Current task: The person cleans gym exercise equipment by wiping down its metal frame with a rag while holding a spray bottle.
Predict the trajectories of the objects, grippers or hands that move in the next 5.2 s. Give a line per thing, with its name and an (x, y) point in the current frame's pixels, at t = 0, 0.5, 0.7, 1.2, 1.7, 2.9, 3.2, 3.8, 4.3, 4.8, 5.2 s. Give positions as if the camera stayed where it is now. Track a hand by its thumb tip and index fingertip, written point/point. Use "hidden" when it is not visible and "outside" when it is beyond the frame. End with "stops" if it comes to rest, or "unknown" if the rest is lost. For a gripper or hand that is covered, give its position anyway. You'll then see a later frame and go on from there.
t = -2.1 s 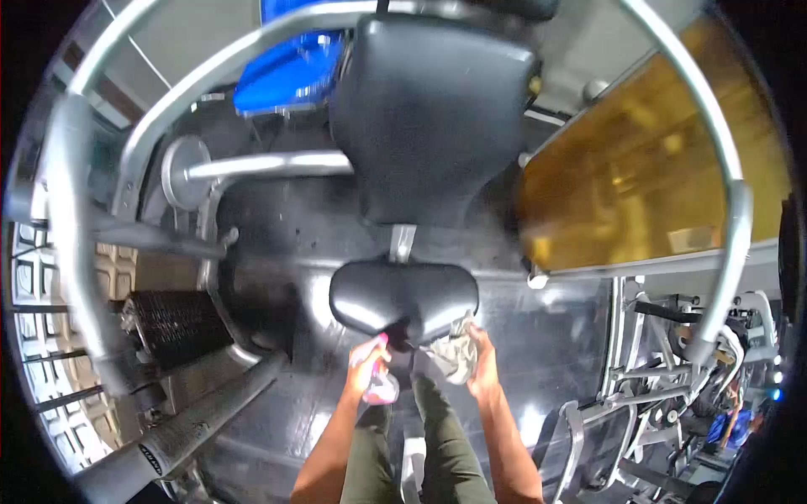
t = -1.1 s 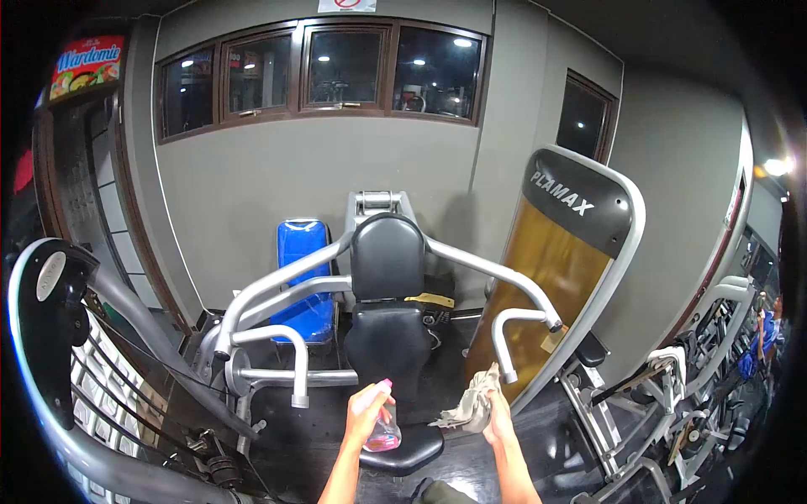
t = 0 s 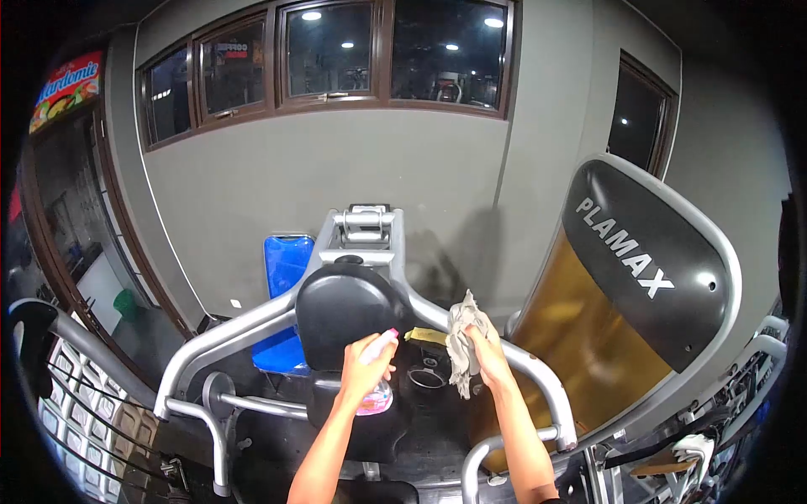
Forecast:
pink spray bottle: (375, 378) (386, 337) (384, 332) stops
beige cleaning rag: (464, 340) (457, 320) (457, 318) (459, 316) (431, 311) (425, 315) (413, 313) (435, 300) (443, 304) (420, 316) (428, 325)
left hand: (394, 344)/(395, 350) (410, 312)/(401, 317) (412, 311)/(404, 315) (412, 314)/(406, 313) (405, 316)/(402, 321) stops
right hand: (465, 325)/(463, 313) (456, 303)/(456, 299) (460, 303)/(458, 298) (461, 301)/(459, 297) (432, 318)/(436, 299) (431, 323)/(422, 309) (417, 313)/(407, 302) (423, 294)/(422, 300) (429, 299)/(427, 307) (422, 318)/(413, 307) (436, 327)/(425, 319)

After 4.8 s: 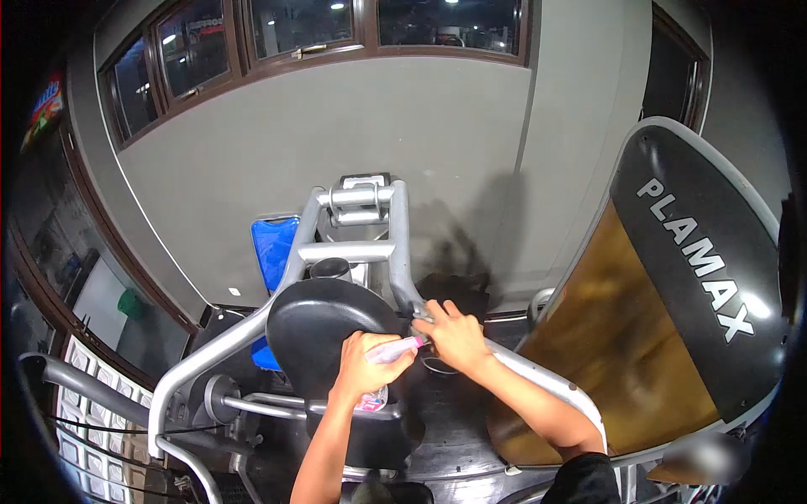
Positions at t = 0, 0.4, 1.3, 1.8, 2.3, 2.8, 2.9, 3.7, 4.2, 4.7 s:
pink spray bottle: (377, 373) (378, 372) (399, 394) (406, 387) (412, 379) (429, 391) (429, 387) stops
beige cleaning rag: (431, 338) (441, 349) (449, 342) (458, 334) (473, 324) (498, 334) (500, 333) (498, 334) (481, 368) (517, 382)
left hand: (413, 355)/(404, 352) (414, 355)/(406, 351) (426, 365)/(420, 367) (432, 365)/(423, 371) (436, 360)/(423, 369) (456, 374)/(452, 378) (456, 370)/(454, 374) (445, 363)/(447, 369) (440, 373)/(444, 379) (447, 371)/(448, 374)
right hand: (433, 339)/(421, 326) (452, 351)/(437, 340) (450, 352)/(449, 330) (454, 334)/(465, 318) (461, 322)/(473, 314) (493, 333)/(501, 328) (497, 328)/(502, 324) (479, 333)/(476, 334) (481, 379)/(468, 370) (516, 401)/(516, 373)

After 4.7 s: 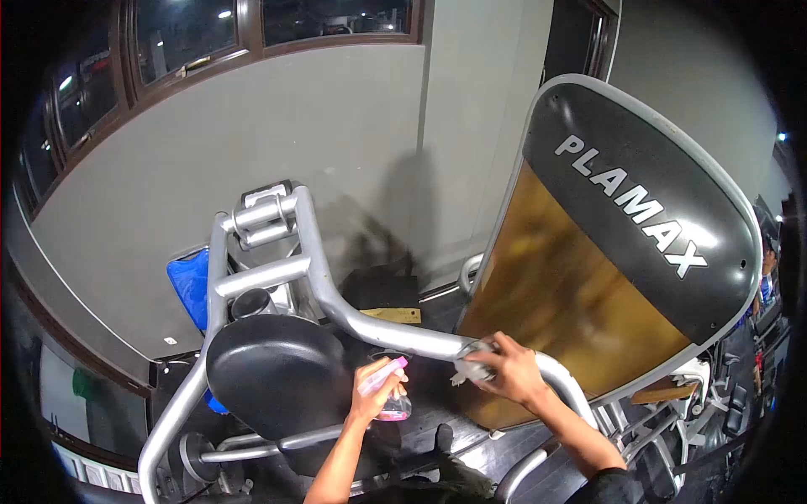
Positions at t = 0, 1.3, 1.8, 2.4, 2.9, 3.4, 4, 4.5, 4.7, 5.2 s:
pink spray bottle: (390, 391) (394, 366) (393, 365) (393, 365) (391, 367) (390, 375) (400, 378) stops
beige cleaning rag: (475, 364) (476, 340) (480, 332) (469, 355) (475, 369) (447, 365) (478, 351) (471, 345) (502, 339) (495, 336)
left hand: (401, 374)/(403, 376) (420, 338)/(423, 340) (420, 337)/(422, 342) (421, 336)/(421, 342) (421, 336)/(422, 340) (420, 326)/(424, 330) (423, 336)/(422, 331) stops
right hand: (480, 382)/(471, 357) (475, 344)/(486, 321) (459, 333)/(472, 333) (466, 367)/(470, 342) (489, 384)/(465, 370) (450, 378)/(444, 372) (474, 355)/(476, 336) (469, 349)/(467, 325) (492, 339)/(492, 323) (477, 336)/(479, 344)

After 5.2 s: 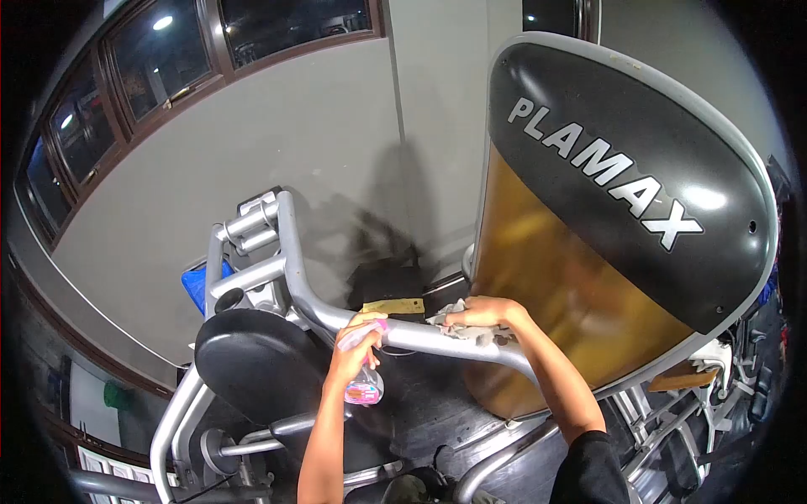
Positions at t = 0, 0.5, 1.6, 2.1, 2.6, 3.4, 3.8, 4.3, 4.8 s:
pink spray bottle: (363, 367) (370, 365) (413, 374) (409, 357) stops
beige cleaning rag: (464, 324) (465, 368) (519, 373) (471, 344) (477, 341) (471, 325) (456, 367) (460, 362) (474, 343)
left hand: (379, 331)/(383, 320) (384, 333)/(387, 328) (452, 360)/(449, 355) (444, 323)/(442, 334) (444, 327)/(440, 332) (435, 332)/(438, 331) stops
right hand: (440, 324)/(451, 333) (472, 373)/(455, 365) (517, 377)/(528, 353) (476, 366)/(469, 339) (475, 348)/(484, 326) (465, 331)/(481, 317) (472, 386)/(452, 372) (474, 375)/(458, 366) (471, 348)/(482, 329)

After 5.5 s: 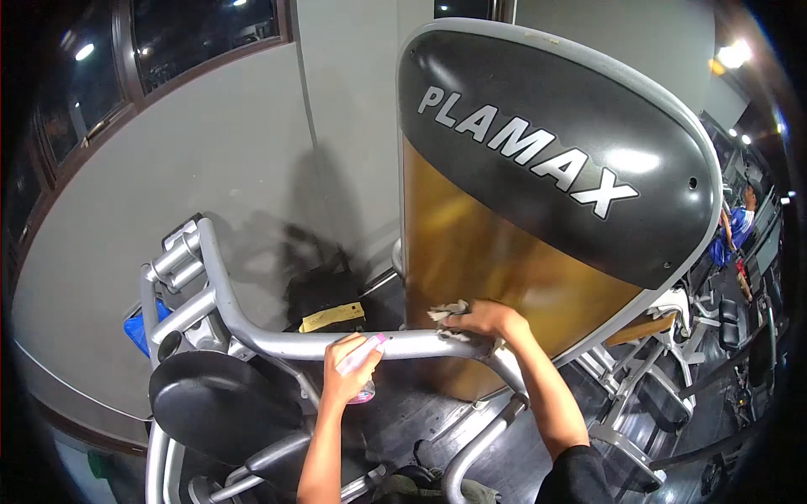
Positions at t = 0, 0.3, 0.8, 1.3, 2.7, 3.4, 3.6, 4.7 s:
pink spray bottle: (359, 370) (360, 369) (360, 370) (360, 369) (415, 364) (414, 359) stops
beige cleaning rag: (453, 320) (432, 324) (430, 338) (433, 357) (488, 350) (450, 318) (461, 325) (471, 362)
left hand: (378, 351)/(374, 354) (380, 350)/(374, 354) (375, 352)/(374, 356) (381, 352)/(377, 354) (453, 347)/(444, 355) (443, 335)/(446, 338) (438, 333)/(440, 341) (441, 340)/(438, 347)
right hand: (438, 324)/(462, 327) (408, 327)/(419, 328) (431, 349)/(434, 323) (455, 362)/(435, 359) (498, 365)/(500, 334) (452, 318)/(468, 322) (460, 325)/(477, 331) (489, 373)/(472, 357)

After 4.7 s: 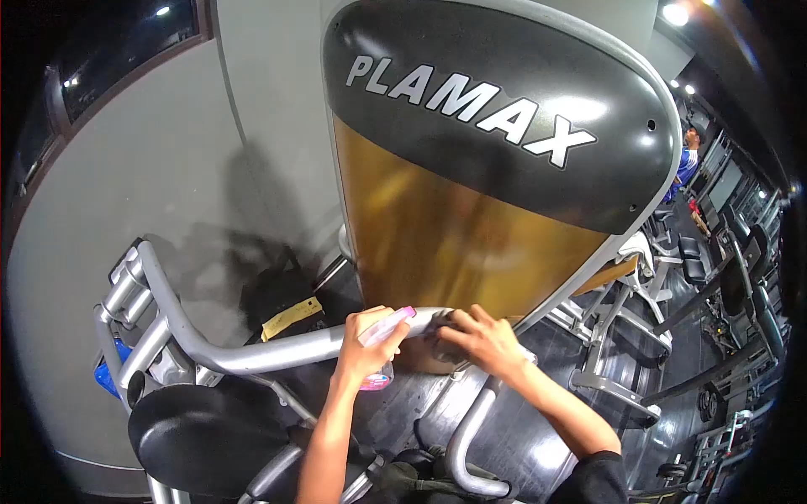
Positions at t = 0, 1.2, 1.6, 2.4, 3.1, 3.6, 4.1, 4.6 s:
pink spray bottle: (378, 350) (391, 357) (425, 374) (451, 399) (458, 395) (444, 398) (444, 403) (451, 404)
beige cleaning rag: (443, 338) (494, 324) (472, 318) (462, 318) (482, 318) (460, 332) (433, 347) (478, 336)
left hand: (408, 322)/(405, 329) (409, 316)/(408, 327) (455, 345)/(445, 348) (484, 358)/(471, 362) (480, 356)/(470, 362) (453, 362)/(444, 371) (455, 367)/(445, 375) (470, 371)/(459, 378)
right hand: (464, 345)/(443, 333) (485, 325)/(473, 320) (473, 325)/(470, 303) (470, 326)/(463, 299) (477, 312)/(459, 311) (471, 342)/(457, 325) (447, 339)/(438, 334) (487, 348)/(474, 327)

